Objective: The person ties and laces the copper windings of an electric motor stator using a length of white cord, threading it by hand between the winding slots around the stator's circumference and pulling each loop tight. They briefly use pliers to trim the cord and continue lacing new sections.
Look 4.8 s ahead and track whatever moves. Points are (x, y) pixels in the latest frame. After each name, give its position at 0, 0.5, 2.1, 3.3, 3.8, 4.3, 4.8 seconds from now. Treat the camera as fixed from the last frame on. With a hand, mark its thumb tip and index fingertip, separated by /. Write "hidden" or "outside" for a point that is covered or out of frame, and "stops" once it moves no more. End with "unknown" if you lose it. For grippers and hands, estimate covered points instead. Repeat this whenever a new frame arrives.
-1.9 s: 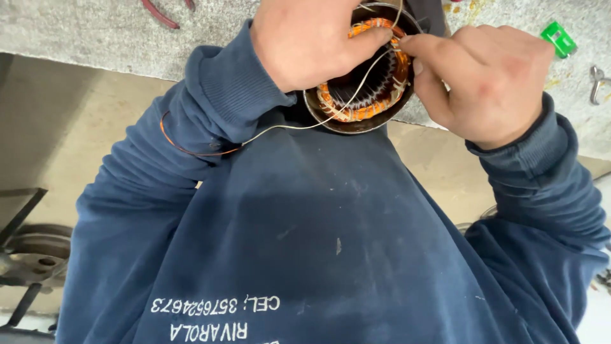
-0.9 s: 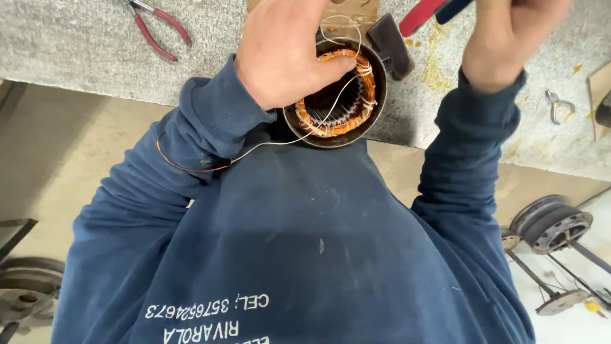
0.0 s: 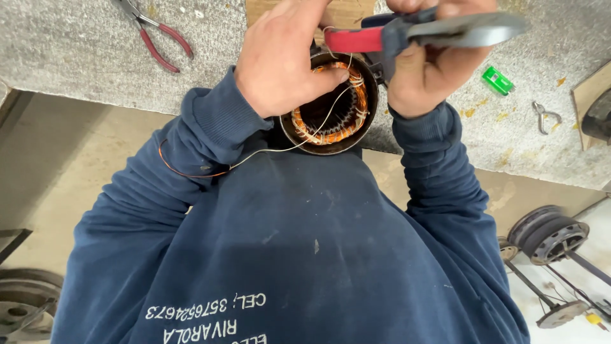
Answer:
motor stator with copper windings: (328, 102) (326, 102) (327, 103) hidden (329, 90) stops
white lacing cord: (315, 133) (315, 133) (315, 133) (315, 133) (300, 111) (295, 105) (293, 99)
copper wire needle: (181, 174) (181, 174) (181, 174) (181, 174) (165, 194) (179, 189) (186, 184)
large red and navy cutting pliers: (420, 32) (378, 37) (360, 38) (345, 25) stops
left hand: (337, 73)/outside (336, 71)/outside (336, 75)/(354, 25) unknown
right hand: (399, 48)/(449, 5) (386, 37)/(417, 14) (373, 35)/(361, 23) unknown

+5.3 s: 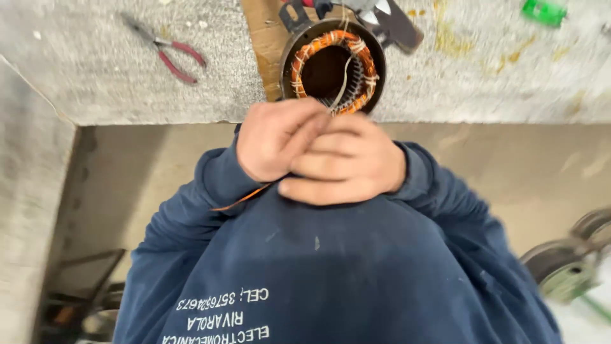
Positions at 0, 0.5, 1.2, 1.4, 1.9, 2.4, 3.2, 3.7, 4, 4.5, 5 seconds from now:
motor stator with copper windings: (333, 71) (333, 71) (333, 71) (333, 71) (333, 71) (333, 71) (308, 57) (309, 48) (314, 34) (334, 7) (333, 10)
white lacing cord: (336, 103) (335, 93) (351, 92) (350, 99) (324, 94) (317, 100) (280, 100) (283, 96) (284, 84) (333, 3) (321, 30)
copper wire needle: (243, 199) (208, 189) (294, 150) (308, 141) (319, 192) (360, 120) (368, 60) (364, 43) (346, 63) (371, 49) (328, 72)
left hand: (321, 120)/(324, 119) (302, 92)/(311, 112) (287, 149)/(285, 131) (287, 110)/(290, 96) (302, 134)/(309, 117) (297, 102)/(318, 77) (261, 92)/(270, 82) (267, 92)/(278, 80) (268, 90)/(281, 73) (324, 87)/(324, 71) (305, 84)/(305, 72)
right hand: (306, 169)/(287, 180) (272, 171)/(265, 164) (334, 162)/(343, 158) (346, 155)/(342, 159) (310, 150)/(307, 152) (353, 135)/(363, 147) (358, 63)/(353, 62) (356, 54)/(347, 48) (344, 58)/(340, 57) (342, 51)/(330, 46) (341, 52)/(333, 45)

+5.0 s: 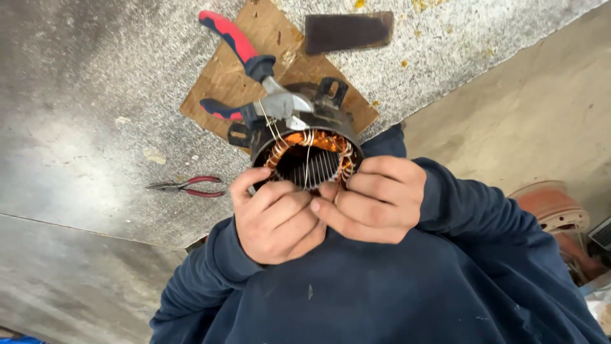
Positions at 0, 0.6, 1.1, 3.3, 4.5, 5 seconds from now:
motor stator with copper windings: (307, 153) (314, 164) (313, 164) (306, 146) (292, 170) (310, 165)
white lacing cord: (307, 172) (312, 177) (313, 177) hidden (284, 193) (305, 169)
copper wire needle: (337, 191) (340, 171) (338, 156) hidden (281, 234) (306, 248)
left hand: (322, 214)/(315, 209) (313, 209)/(310, 211) (314, 208)/(307, 209) (329, 182)/(323, 157) (301, 136)/(298, 133) (297, 193)/(309, 188)
right hand: (332, 186)/(316, 201) (333, 186)/(318, 193) (335, 184)/(314, 185) unknown

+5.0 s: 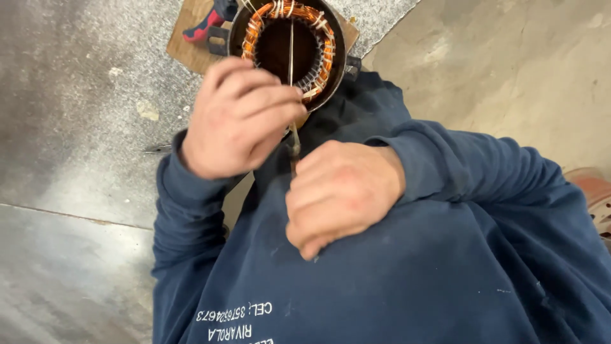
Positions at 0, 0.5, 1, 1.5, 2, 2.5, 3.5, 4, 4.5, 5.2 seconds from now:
motor stator with copper windings: (288, 54) (288, 54) (288, 54) (288, 54) (313, 51) (325, 43) (319, 52) (312, 51) (298, 59) (341, 56)
white lacing cord: (291, 72) (289, 74) (309, 70) (309, 75) (310, 71) (318, 60) (317, 74) (312, 65) (306, 80) (359, 73)
copper wire needle: (294, 167) (345, 160) (358, 140) (376, 116) (383, 73) (344, 93) (335, 101) (331, 95) (348, 88) (427, 20)
left hand: (285, 115)/(298, 105) (294, 134)/(287, 126) (326, 129)/(315, 125) (332, 141)/(321, 129) (337, 131)/(328, 112) (311, 124)/(303, 114) (316, 113)/(311, 101) (318, 120)/(307, 108) (332, 119)/(321, 92) (326, 124)/(316, 108)
right hand: (300, 252)/(298, 233) (388, 156)/(408, 176) (362, 115)/(353, 112) (364, 99)/(365, 100) (364, 81)/(367, 88) (349, 78)/(345, 84) (349, 79)/(334, 70) (345, 81)/(327, 65) (361, 50)/(345, 44) outside

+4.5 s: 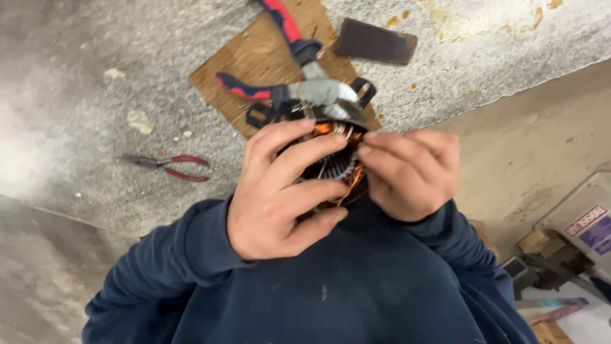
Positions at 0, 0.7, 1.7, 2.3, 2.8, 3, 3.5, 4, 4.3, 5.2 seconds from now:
motor stator with copper windings: (320, 153) (357, 152) (348, 158) (350, 150) (349, 166) (346, 155) (342, 154) (342, 154) (349, 155) (343, 161)
white lacing cord: (322, 170) (366, 174) (361, 182) (369, 147) (355, 166) (362, 144) (361, 154) (354, 168) (368, 170) (323, 201)
copper wire needle: (353, 182) (428, 148) (377, 148) hidden hidden hidden (355, 173) (336, 206) (332, 209) (322, 216)
left hand: (337, 209)/(335, 188) (324, 203)/(322, 192) (339, 183)/(342, 179) unknown
right hand: (369, 150)/(361, 149) (409, 119)/(417, 116) (397, 142)/(386, 141) (408, 131)/(401, 131) unknown

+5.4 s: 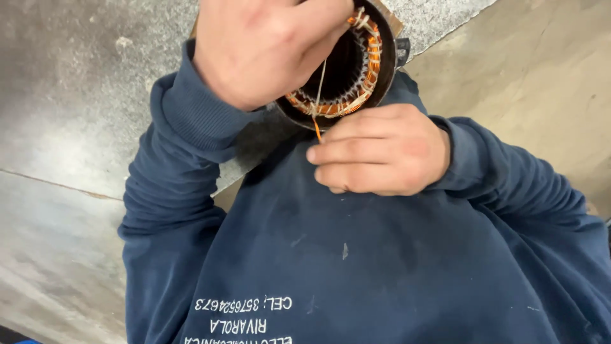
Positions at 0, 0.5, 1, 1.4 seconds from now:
motor stator with copper windings: (329, 62) (335, 35) (348, 36) (350, 22)
white lacing cord: (321, 84) (347, 10) (357, 7) outside
copper wire needle: (318, 132) (369, 106) (389, 16) (388, 11)
left hand: (324, 21)/(335, 13) (334, 84)/(350, 63) (350, 59)/(353, 41) (339, 48)/(361, 16)
right hand: (323, 177)/(322, 165) (382, 123)/(382, 111) outside outside

